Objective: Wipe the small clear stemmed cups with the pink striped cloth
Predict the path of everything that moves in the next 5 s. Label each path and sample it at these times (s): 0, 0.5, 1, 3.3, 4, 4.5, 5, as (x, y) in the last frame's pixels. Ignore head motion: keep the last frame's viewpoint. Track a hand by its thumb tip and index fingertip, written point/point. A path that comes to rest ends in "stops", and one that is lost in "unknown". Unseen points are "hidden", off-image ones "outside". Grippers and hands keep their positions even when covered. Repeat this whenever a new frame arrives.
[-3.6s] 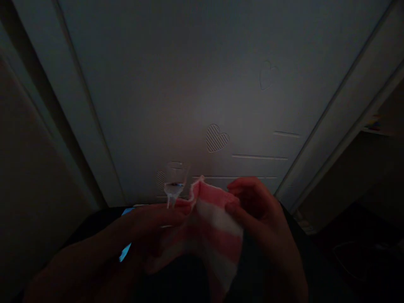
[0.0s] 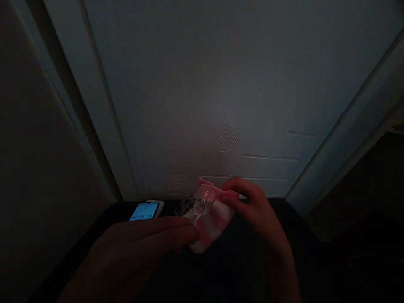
small clear stemmed cup: (201, 206) (203, 210) (205, 214) (217, 209) (218, 209) (216, 213) (214, 211)
right hand: (220, 196)/(221, 198) (236, 187)/(238, 192) (233, 201)/(224, 199) (231, 214)/(233, 216) (230, 209)/(233, 212) (227, 216)/(231, 219) (226, 215)/(229, 221)

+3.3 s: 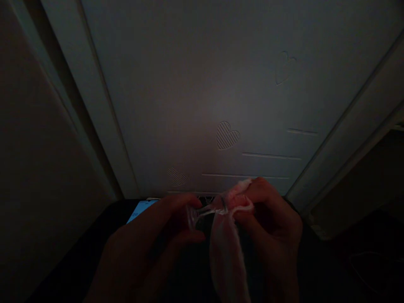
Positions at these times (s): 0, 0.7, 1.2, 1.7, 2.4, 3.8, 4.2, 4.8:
small clear stemmed cup: (218, 206) (219, 206) (216, 209) (215, 208) (214, 209) (215, 214) (205, 211) (216, 206)
pink and white striped cloth: (230, 236) (230, 232) (223, 237) (227, 234) (227, 236) (227, 243) (218, 238) (223, 246)
left hand: (194, 222)/(194, 206) (201, 220)/(201, 211) (204, 228)/(203, 221) (195, 219)/(195, 223) (194, 223)/(199, 219) (205, 233)/(196, 215) unknown
right hand: (232, 211)/(234, 213) (231, 206)/(234, 209) (228, 213)/(232, 216) (227, 212)/(230, 218) (227, 213)/(229, 215) (227, 215)/(230, 215) (219, 218)/(216, 218) (229, 211)/(227, 211)

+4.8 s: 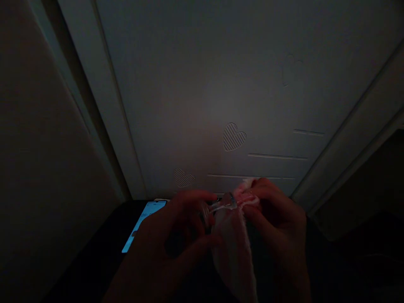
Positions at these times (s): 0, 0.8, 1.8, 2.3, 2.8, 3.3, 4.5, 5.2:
pink and white striped cloth: (237, 236) (239, 230) (237, 223) (239, 228) (236, 226) (236, 225) (236, 226) (234, 228)
left hand: (214, 227)/(211, 204) (217, 236)/(210, 204) (209, 217)/(199, 239) (209, 222)/(209, 209) unknown
right hand: (239, 207)/(239, 206) (241, 208)/(239, 208) (234, 214)/(232, 207) (239, 205)/(238, 202) (240, 204)/(238, 205) (240, 204)/(238, 205) (241, 207)/(240, 208) (242, 209)/(238, 207)

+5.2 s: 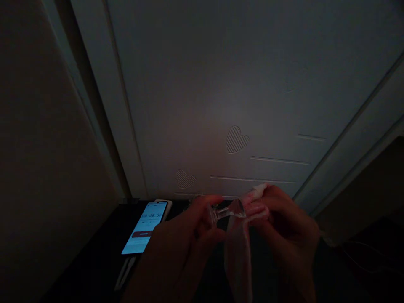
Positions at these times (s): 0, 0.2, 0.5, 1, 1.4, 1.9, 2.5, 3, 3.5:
pink and white striped cloth: (242, 236) (240, 239) (238, 235) (244, 239) (243, 235) (246, 236) (244, 240) (251, 238) (243, 230)
left hand: (226, 219)/(228, 218) (221, 228)/(226, 210) (218, 215)/(212, 233) (223, 223)/(224, 208) (230, 228)/(222, 200) (213, 221)/(220, 210) (223, 219)/(220, 212) (228, 223)/(225, 213) (210, 204)/(226, 237)

